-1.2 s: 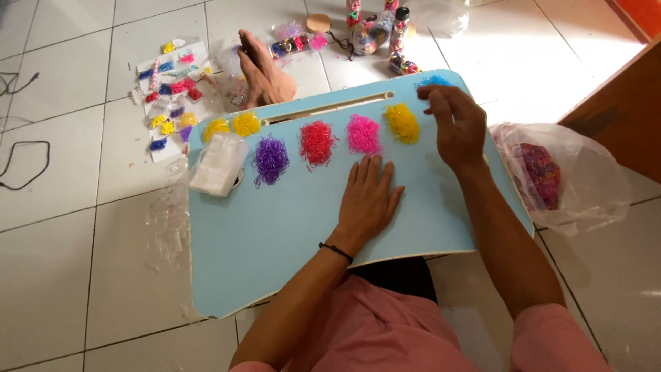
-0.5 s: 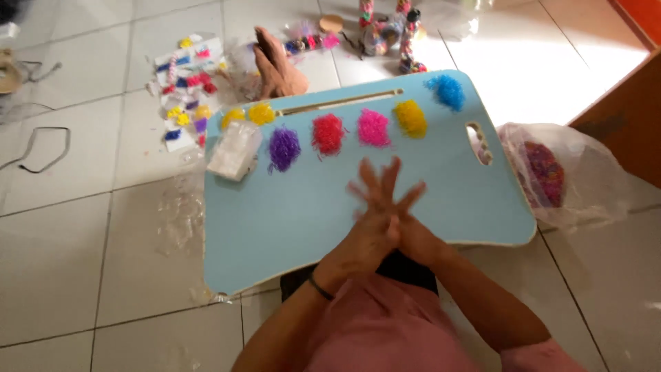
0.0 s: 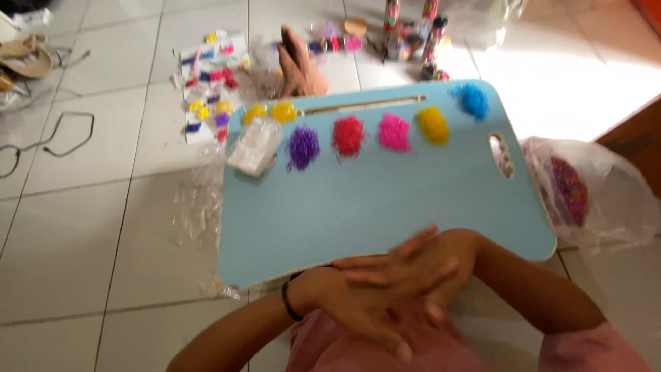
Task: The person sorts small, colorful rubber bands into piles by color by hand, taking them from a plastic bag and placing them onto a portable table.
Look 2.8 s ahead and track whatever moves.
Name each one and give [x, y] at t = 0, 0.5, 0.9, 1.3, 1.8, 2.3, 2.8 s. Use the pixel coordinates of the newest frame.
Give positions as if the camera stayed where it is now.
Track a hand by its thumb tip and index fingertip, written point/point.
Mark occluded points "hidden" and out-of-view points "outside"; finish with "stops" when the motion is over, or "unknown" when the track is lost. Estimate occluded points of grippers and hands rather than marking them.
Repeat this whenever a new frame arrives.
left hand: [405, 359]/[451, 263] [389, 199]/[360, 156] [278, 161]/[243, 121] [256, 155]/[226, 124] [295, 179]/[291, 165] [292, 175]/[291, 159] [343, 185]/[321, 205]
right hand: [382, 263]/[346, 235] [357, 182]/[366, 116] [379, 143]/[394, 107] [391, 136]/[400, 107] [396, 137]/[396, 116] [402, 135]/[396, 119] [394, 140]/[386, 133]

